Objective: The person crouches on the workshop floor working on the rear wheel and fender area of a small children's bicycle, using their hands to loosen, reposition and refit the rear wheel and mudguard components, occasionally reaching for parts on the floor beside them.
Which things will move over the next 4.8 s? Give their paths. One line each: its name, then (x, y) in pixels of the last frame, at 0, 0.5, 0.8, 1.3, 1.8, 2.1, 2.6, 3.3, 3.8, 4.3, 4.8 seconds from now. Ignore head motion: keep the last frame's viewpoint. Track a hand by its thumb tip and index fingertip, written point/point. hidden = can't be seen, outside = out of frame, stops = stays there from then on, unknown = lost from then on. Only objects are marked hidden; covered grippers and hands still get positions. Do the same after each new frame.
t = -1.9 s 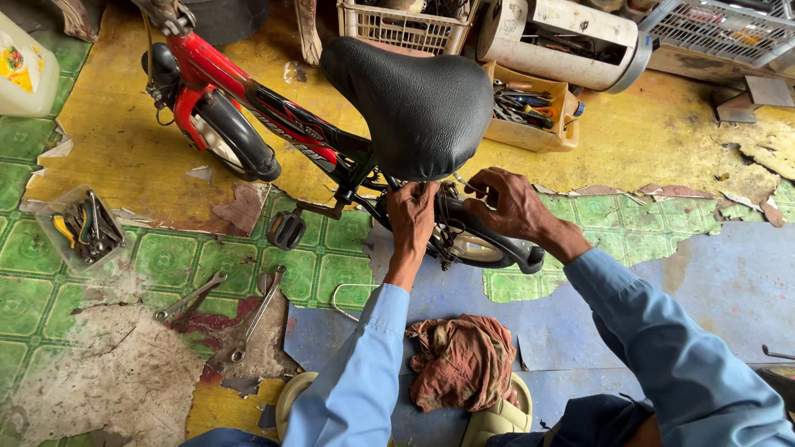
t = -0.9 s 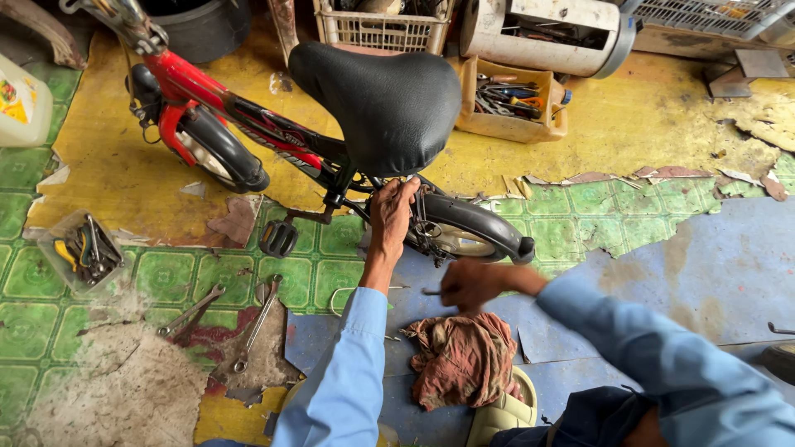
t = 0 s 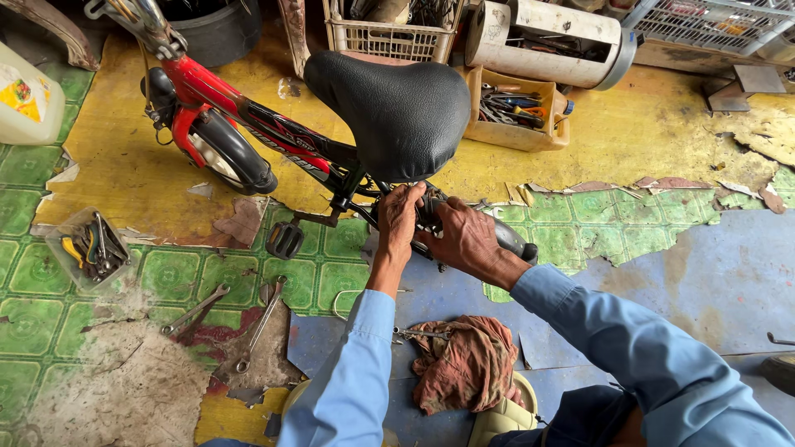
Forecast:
black brake caliper with cable: (431, 206) (451, 193) (458, 176) (467, 172) (461, 170) (454, 177) (442, 184) (426, 201) (427, 203) (433, 201) (435, 199)
left hand: (422, 185)/(417, 206) (405, 176)/(421, 200) (408, 178)/(421, 192) (412, 185)/(427, 196) (406, 185)/(426, 179) (405, 185)/(427, 183) (428, 208)/(425, 191) (436, 210)/(427, 198) (442, 210)/(428, 199) (443, 209)/(427, 188) (427, 208)/(421, 185)
right hand: (419, 235)/(439, 221) (450, 210)/(457, 194) (472, 182)/(474, 173) (478, 153)/(477, 148) (474, 162)/(471, 171) (469, 164)/(465, 171) (459, 173)/(453, 179) (435, 231)/(426, 188) (441, 237)/(429, 196) (440, 232)/(428, 187) (438, 228)/(431, 181)

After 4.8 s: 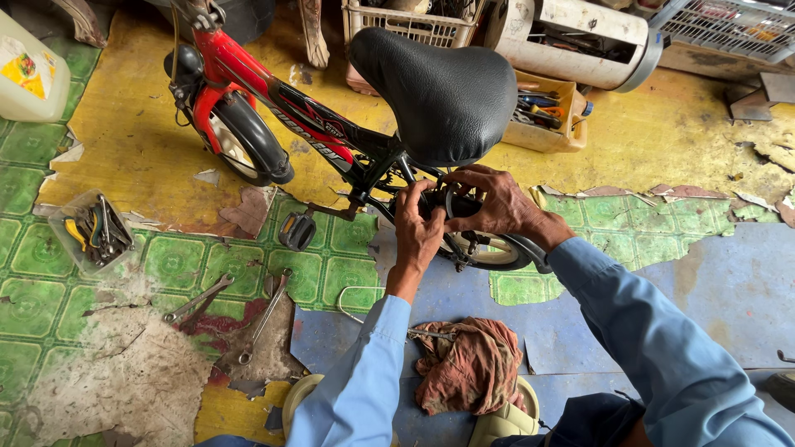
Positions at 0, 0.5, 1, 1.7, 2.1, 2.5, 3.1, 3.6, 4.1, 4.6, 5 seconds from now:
left hand: (438, 206)/(433, 183) (439, 198)/(438, 186) (438, 197)/(442, 188) (449, 201)/(449, 195) (449, 200)/(451, 195) (449, 197)/(449, 192) (445, 209)/(442, 194) (448, 196)/(451, 190) stops
right hand: (449, 228)/(444, 179) (450, 228)/(448, 178) (457, 221)/(452, 174) (464, 212)/(453, 184) (462, 205)/(453, 185) (458, 202)/(451, 188) (456, 202)/(454, 185) (455, 198)/(455, 181) (456, 201)/(446, 188) stops

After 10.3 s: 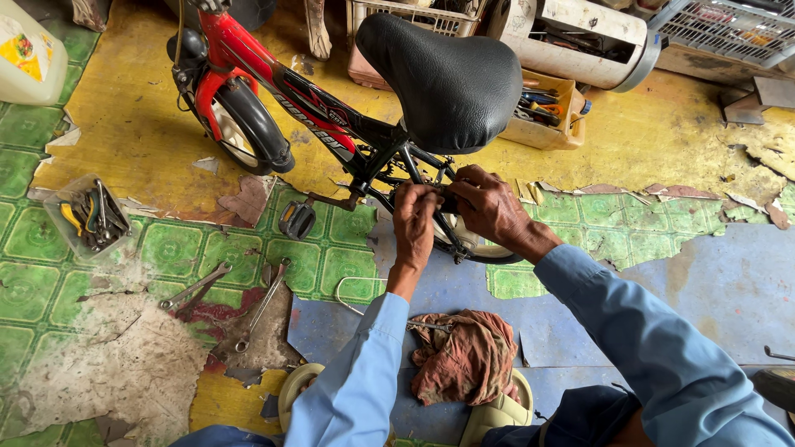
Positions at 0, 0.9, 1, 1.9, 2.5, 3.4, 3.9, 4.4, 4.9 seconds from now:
black brake caliper with cable: (446, 197) (442, 200) (441, 201) (441, 201) (446, 204) (459, 201) stops
left hand: (432, 191)/(436, 191) (392, 247)/(386, 254) (389, 253)/(382, 257) (416, 202)/(406, 198) (446, 202)/(447, 196) stops
right hand: (459, 199)/(449, 188) (454, 202)/(446, 194) (454, 202)/(446, 194) (454, 204)/(445, 194) (454, 205)/(447, 187) (455, 221)/(466, 169) (454, 235)/(452, 173) (459, 230)/(452, 178) (458, 225)/(455, 174)

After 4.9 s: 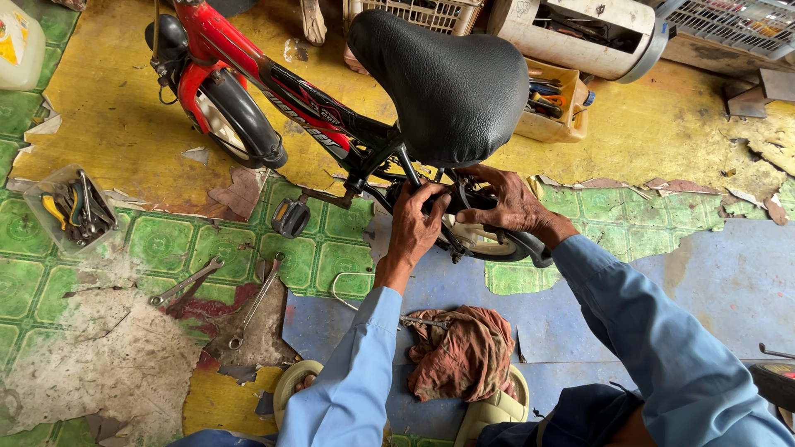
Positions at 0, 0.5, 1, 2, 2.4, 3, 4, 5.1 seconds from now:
black brake caliper with cable: (462, 194) (459, 190) (455, 192) (451, 200) (446, 200) (443, 201) (444, 208) (444, 208)
left hand: (448, 197)/(444, 190) (430, 192)/(433, 186) (406, 193)/(415, 192) stops
right hand: (457, 220)/(455, 167) (455, 218)/(459, 166) (446, 219)/(457, 171) (441, 224)/(457, 175) (435, 226)/(448, 177) (433, 232)/(446, 178) (481, 232)/(476, 202) (476, 225)/(482, 197)

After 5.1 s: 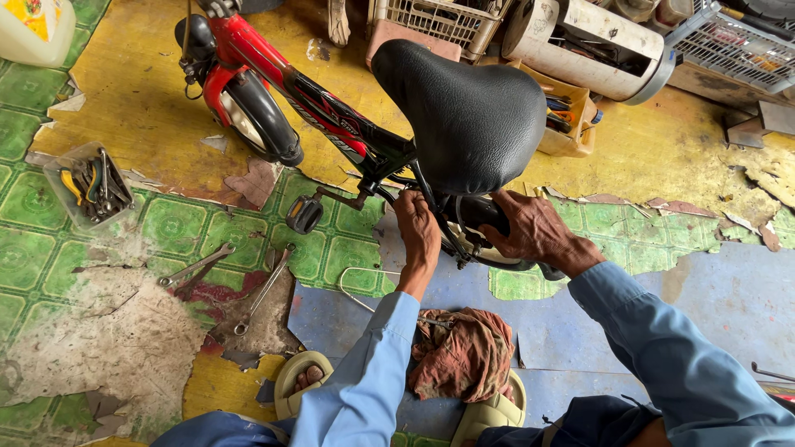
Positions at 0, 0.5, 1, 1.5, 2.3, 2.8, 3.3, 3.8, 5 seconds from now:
black brake caliper with cable: (457, 211) (457, 211) (457, 211) (457, 211) (446, 205) (447, 209) (447, 209) (448, 205) (445, 198)
left hand: (419, 192)/(423, 198) (415, 192)/(427, 193) (417, 193)/(428, 191) (413, 190)/(424, 191) (416, 186)/(424, 184) (416, 185)/(425, 185) (418, 186)/(427, 183) stops
right hand: (483, 229)/(491, 203) (485, 233)/(473, 192) (486, 231)/(473, 191) (483, 229)/(468, 186) (455, 236)/(461, 187) (452, 241)/(464, 182) (452, 239)/(468, 182) (454, 235)/(468, 185) (439, 215)/(460, 186)

